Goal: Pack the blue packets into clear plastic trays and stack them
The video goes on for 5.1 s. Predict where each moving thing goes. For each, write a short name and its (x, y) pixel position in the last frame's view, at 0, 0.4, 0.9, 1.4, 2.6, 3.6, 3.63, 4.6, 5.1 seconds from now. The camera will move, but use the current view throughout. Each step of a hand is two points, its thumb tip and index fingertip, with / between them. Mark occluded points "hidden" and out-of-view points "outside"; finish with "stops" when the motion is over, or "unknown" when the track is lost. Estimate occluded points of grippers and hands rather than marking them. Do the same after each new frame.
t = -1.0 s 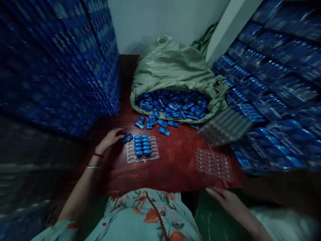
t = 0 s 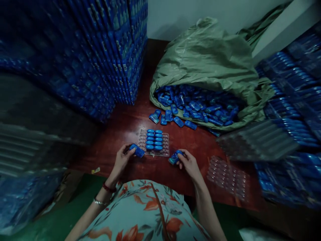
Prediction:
blue packet: (137, 151) (137, 152) (135, 157) (149, 150) (148, 148) stops
blue packet: (175, 157) (161, 152) (156, 153) (157, 151) stops
blue packet: (154, 118) (154, 118) (154, 118) (154, 118) (150, 119) (134, 129) (134, 129) (144, 128) (144, 128)
blue packet: hidden hidden hidden hidden (175, 126) (173, 131) (171, 132) (167, 131) (166, 131)
left hand: (135, 149)/(133, 145) (135, 149)/(135, 144) (135, 158)/(135, 150) (144, 153)/(150, 150) (150, 114)/(151, 104) (135, 133)/(134, 127) (135, 132)/(134, 127) (141, 129)/(143, 129) (143, 130)/(146, 131)
right hand: (177, 153)/(176, 151) (162, 155)/(159, 150) (160, 156)/(154, 150) (163, 155)/(155, 150) (177, 124)/(180, 118) (176, 134)/(173, 129) (175, 134)/(171, 129) (173, 135)/(165, 131) (169, 133)/(164, 133)

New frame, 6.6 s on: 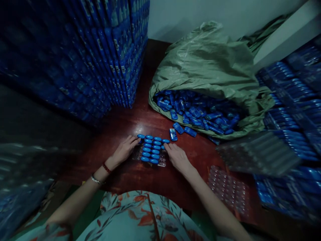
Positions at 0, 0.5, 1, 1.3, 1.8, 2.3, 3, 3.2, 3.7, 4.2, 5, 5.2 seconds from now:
blue packet: (138, 141) (140, 140) (146, 140) stops
blue packet: (173, 135) (173, 135) (173, 134) (189, 154) (122, 150) (135, 146) (139, 144) (140, 144) (143, 143) stops
blue packet: (179, 128) (179, 128) (182, 133) (198, 152) (165, 150) (162, 149) (162, 146) (164, 147) (169, 150) stops
left hand: (136, 144)/(143, 141) (139, 140)/(145, 136) (179, 143)/(182, 140) (184, 167)/(189, 164) (122, 154)/(123, 144) (131, 149)/(136, 144) (138, 141)/(140, 130) (146, 135)/(148, 127) (155, 134)/(158, 129) (176, 105)/(176, 97) (144, 117)/(147, 115) (152, 120)/(151, 117)
right hand: (167, 151)/(163, 146) (175, 144)/(171, 139) (183, 136)/(181, 128) (194, 152)/(197, 149) (170, 154)/(164, 149) (171, 153)/(164, 154) (165, 145)/(166, 134) (156, 136)/(157, 126) (197, 116)/(202, 112) (182, 105)/(183, 104) (185, 133)/(180, 127) (170, 125)/(167, 120)

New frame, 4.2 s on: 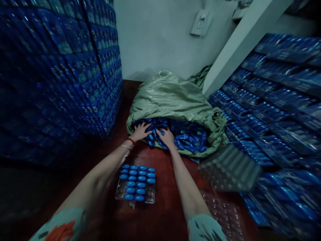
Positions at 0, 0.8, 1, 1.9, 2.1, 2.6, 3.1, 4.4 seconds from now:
blue packet: hidden hidden (132, 153) (99, 181) (110, 189) (118, 185) (117, 187) (113, 187)
blue packet: hidden hidden (149, 154) (163, 191) (158, 194) (158, 199) (156, 187) (143, 192)
blue packet: hidden (128, 160) (128, 160) (128, 160) (128, 160) (128, 160) (128, 160) (112, 159)
left hand: (153, 131)/(152, 123) (122, 147)/(126, 144) (131, 150)/(131, 145) (99, 182)/(98, 176) (108, 193)/(111, 187) (115, 193)/(123, 193) (114, 191)/(119, 184) (109, 159)/(108, 156)
right hand: (158, 130)/(160, 128) (164, 158)/(159, 153) (149, 152)/(146, 147) (167, 186)/(169, 187) (158, 192)/(158, 181) (156, 196)/(160, 183) (158, 191)/(158, 185) (160, 178)/(156, 175)

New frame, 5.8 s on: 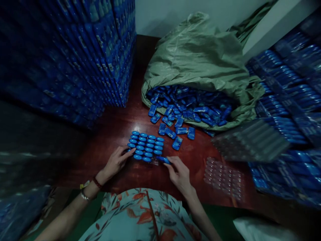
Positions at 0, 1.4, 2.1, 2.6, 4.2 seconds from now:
clear plastic tray: (145, 149) (145, 149) (145, 149) (145, 149) (144, 140)
blue packet: (155, 118) (155, 120) (126, 156) (129, 154) hidden
blue packet: (171, 133) (176, 139) (175, 165) (176, 163) (176, 163)
left hand: (126, 155)/(135, 149) (152, 122)/(159, 117) (121, 158)/(127, 149) (125, 156)/(131, 155) (133, 138)/(129, 130)
right hand: (168, 163)/(165, 158) (182, 142)/(183, 138) (176, 161)/(174, 158) (180, 145)/(171, 141) unknown

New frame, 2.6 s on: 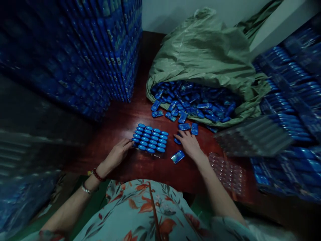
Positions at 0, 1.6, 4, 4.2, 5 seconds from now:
clear plastic tray: (149, 141) (147, 134) hidden hidden hidden
left hand: (130, 146)/(136, 146) (137, 131)/(133, 124) unknown

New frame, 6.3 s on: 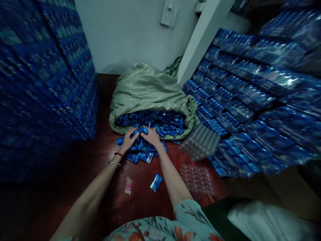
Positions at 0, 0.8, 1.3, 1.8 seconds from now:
left hand: (139, 133)/(139, 128) (135, 173)/(136, 159) (123, 142)/(112, 133) (120, 125)/(116, 119)
right hand: (141, 133)/(143, 127) (155, 150)/(156, 139) (164, 125)/(169, 115) (182, 99)/(181, 97)

